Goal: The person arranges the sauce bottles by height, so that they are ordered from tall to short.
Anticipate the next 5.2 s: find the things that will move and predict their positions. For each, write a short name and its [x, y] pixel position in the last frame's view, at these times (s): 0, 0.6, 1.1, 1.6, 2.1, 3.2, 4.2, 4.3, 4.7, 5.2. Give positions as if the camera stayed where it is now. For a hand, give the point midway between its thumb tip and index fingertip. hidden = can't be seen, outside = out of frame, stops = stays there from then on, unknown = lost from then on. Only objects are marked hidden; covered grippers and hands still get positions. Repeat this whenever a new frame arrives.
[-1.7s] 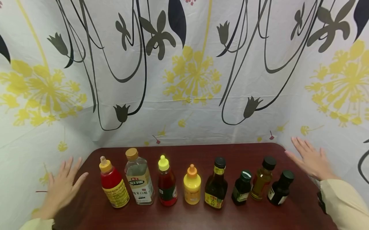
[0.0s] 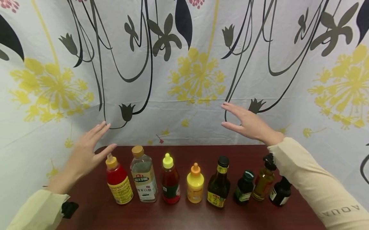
clear white vinegar bottle with orange cap: [144, 176] [144, 176] [144, 176] [144, 176] [144, 176] [142, 176] [139, 157] [137, 154] [129, 152] [129, 152]
left hand: [117, 135] [121, 138] [117, 144] [119, 151] [120, 157] [119, 158] stops
right hand: [225, 115] [180, 127] [151, 136] [136, 151] [136, 155] [136, 156] [133, 137] [131, 135] [123, 131] [124, 133]

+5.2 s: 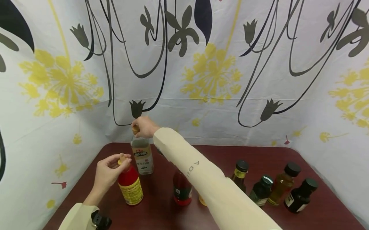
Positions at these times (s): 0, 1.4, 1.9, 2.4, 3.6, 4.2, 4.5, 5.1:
clear white vinegar bottle with orange cap: [142, 151] [149, 153] stops
red squeeze bottle with yellow label: [130, 182] [130, 182] [130, 182] [130, 182] [130, 182] [130, 186] [131, 183] [141, 176]
left hand: [129, 159] [133, 158] [134, 158] [133, 158] [133, 159] [132, 161] [131, 159] [145, 151]
right hand: [136, 131] [147, 109] [172, 105] [213, 118] [243, 167] stops

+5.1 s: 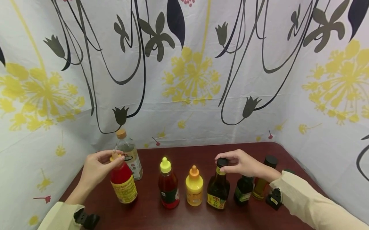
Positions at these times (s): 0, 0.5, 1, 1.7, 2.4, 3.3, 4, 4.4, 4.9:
red squeeze bottle with yellow label: [123, 181] [134, 165] [144, 160] [152, 158] stops
left hand: [126, 155] [140, 141] [147, 137] [157, 137] [157, 138] [156, 137] [152, 132] [153, 131] [165, 142]

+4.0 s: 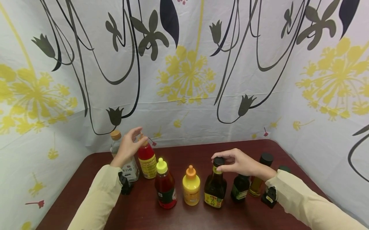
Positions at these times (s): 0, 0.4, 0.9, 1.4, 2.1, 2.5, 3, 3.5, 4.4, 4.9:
dark red sauce bottle with green label and yellow nozzle: [165, 186] [165, 186] [165, 186] [165, 186] [165, 186] [165, 186] [165, 187] [163, 183] [167, 164] [168, 161]
left hand: [148, 133] [148, 131] [160, 143] [168, 159] [170, 168] [170, 167] [170, 169] [166, 163] [171, 146] [173, 142]

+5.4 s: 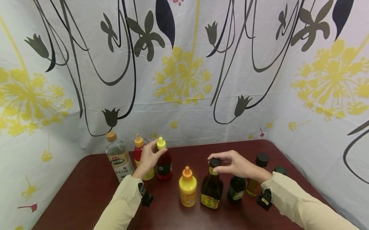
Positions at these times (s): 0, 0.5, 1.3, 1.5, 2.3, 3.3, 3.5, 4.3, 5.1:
dark soy sauce bottle with yellow label: [212, 186] [212, 186] [212, 186] [212, 186] [212, 186] [200, 155] [194, 155] [182, 157] [179, 157]
right hand: [214, 165] [214, 164] [213, 163] [213, 163] [213, 163] [199, 131] [193, 132] [181, 138] [178, 139]

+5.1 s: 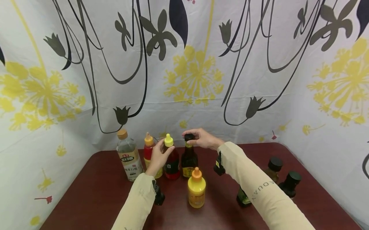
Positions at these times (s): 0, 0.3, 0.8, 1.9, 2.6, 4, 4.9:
olive oil bottle with black cap: [272, 171] [272, 171] [272, 171] [272, 171] [272, 171] [273, 182] [262, 162]
left hand: [175, 141] [175, 142] [175, 142] [168, 142] [196, 163] [203, 178] [203, 177]
right hand: [188, 139] [187, 139] [187, 138] [220, 123] [260, 137] [272, 163] [261, 142]

